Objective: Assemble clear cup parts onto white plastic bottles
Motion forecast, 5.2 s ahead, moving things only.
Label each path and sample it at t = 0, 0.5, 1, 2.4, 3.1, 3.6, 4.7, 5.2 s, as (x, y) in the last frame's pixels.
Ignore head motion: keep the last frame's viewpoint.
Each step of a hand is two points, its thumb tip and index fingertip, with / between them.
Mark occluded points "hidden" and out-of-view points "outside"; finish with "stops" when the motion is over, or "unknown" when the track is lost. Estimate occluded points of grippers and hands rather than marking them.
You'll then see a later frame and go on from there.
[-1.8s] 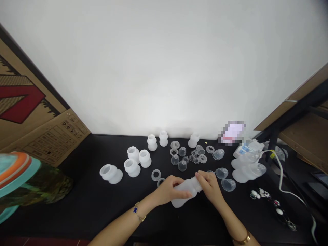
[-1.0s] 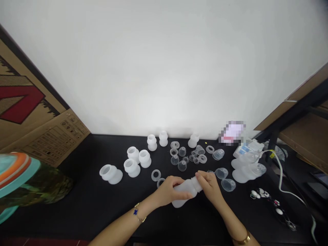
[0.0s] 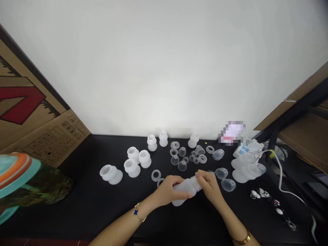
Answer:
white plastic bottle with nipple top: (186, 191) (185, 189) (180, 182) hidden (175, 170) stops
clear plastic dome cap: (182, 165) (182, 165) (182, 165) (182, 165) (184, 167) (186, 170) (187, 172) (199, 162)
left hand: (193, 196)/(186, 194) (191, 190)/(184, 192) (185, 177)/(185, 181) unknown
right hand: (195, 172)/(204, 183) (195, 170)/(199, 180) (190, 173)/(185, 173) (188, 171)/(184, 168) (185, 178)/(181, 165) (192, 172)/(187, 164) (189, 173)/(189, 167) (203, 163)/(199, 159)

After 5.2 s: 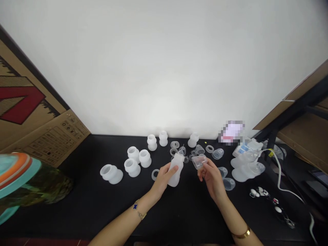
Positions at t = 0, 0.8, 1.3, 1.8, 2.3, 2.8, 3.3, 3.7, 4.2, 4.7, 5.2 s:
white plastic bottle with nipple top: (176, 171) (176, 172) (181, 181) stops
clear plastic dome cap: (199, 161) (204, 158) (206, 160) (203, 159) (201, 160) (200, 160) (197, 162) (196, 163) (195, 163) stops
left hand: (179, 165)/(180, 169) (178, 163)/(181, 168) (184, 171)/(188, 181) (184, 171)/(188, 180) (186, 174)/(188, 182) stops
right hand: (203, 162)/(199, 159) (210, 158)/(204, 154) (209, 159)/(204, 155) (208, 159)/(205, 153) (206, 158)/(203, 155) (205, 159)/(200, 155) (203, 160)/(198, 156) (201, 162)/(197, 157) (200, 163)/(196, 158) stops

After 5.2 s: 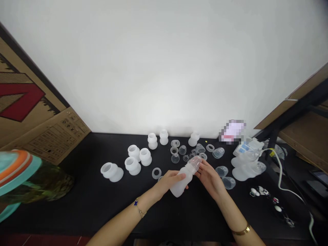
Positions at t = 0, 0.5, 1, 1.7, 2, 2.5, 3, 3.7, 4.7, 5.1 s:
left hand: (187, 173)/(189, 180) (187, 173)/(188, 180) (187, 173)/(188, 180) (187, 173)/(188, 180) (187, 174)/(188, 180) (187, 175)/(188, 181) (188, 175)/(189, 181) (187, 176)/(187, 164) (184, 171)/(184, 161) (184, 171)/(184, 161)
right hand: (199, 162)/(194, 158) (199, 163)/(195, 158) (199, 163)/(195, 158) (199, 163)/(195, 158) (198, 164)/(195, 159) (198, 164)/(195, 159) (198, 164)/(195, 160) (197, 164)/(194, 159) (191, 172)/(194, 153) (191, 172)/(193, 153)

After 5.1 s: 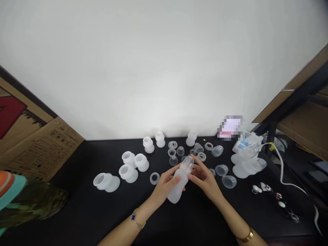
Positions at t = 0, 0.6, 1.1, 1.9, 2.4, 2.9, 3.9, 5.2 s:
left hand: (181, 175)/(182, 163) (181, 174)/(181, 162) (181, 176)/(181, 163) (181, 177)/(180, 164) (181, 177)/(181, 164) (181, 178)/(180, 164) (182, 182)/(180, 164) (182, 182)/(181, 164)
right hand: (189, 175)/(190, 155) (189, 175)/(189, 156) (189, 175)/(190, 156) (189, 175)/(189, 156) (189, 176)/(190, 157) (190, 176)/(189, 157) (182, 189)/(191, 156) (182, 190)/(192, 156)

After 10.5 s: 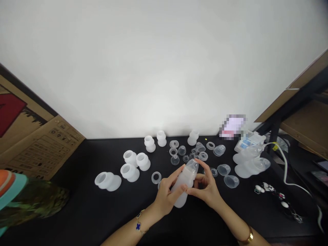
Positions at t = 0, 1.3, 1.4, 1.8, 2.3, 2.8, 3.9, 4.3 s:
white plastic bottle with nipple top: (183, 187) (187, 178) (187, 177) (185, 176) (185, 175) (187, 175) (230, 153) (227, 155)
clear plastic dome cap: (192, 167) (197, 160) (197, 161) (195, 163) (195, 162) (198, 160) (239, 147) (233, 148)
left hand: (185, 184)/(183, 166) (183, 176)/(180, 162) (185, 178)/(181, 163) (188, 183)/(187, 171) (185, 182)/(186, 170) (186, 181)/(186, 170) (188, 182)/(188, 172) (188, 181)/(188, 174)
right hand: (187, 189)/(194, 160) (190, 177)/(200, 153) (190, 178)/(200, 153) (188, 179)/(198, 155) (188, 179)/(198, 154) (190, 178)/(201, 154) (228, 153)/(244, 144) (224, 156)/(237, 144)

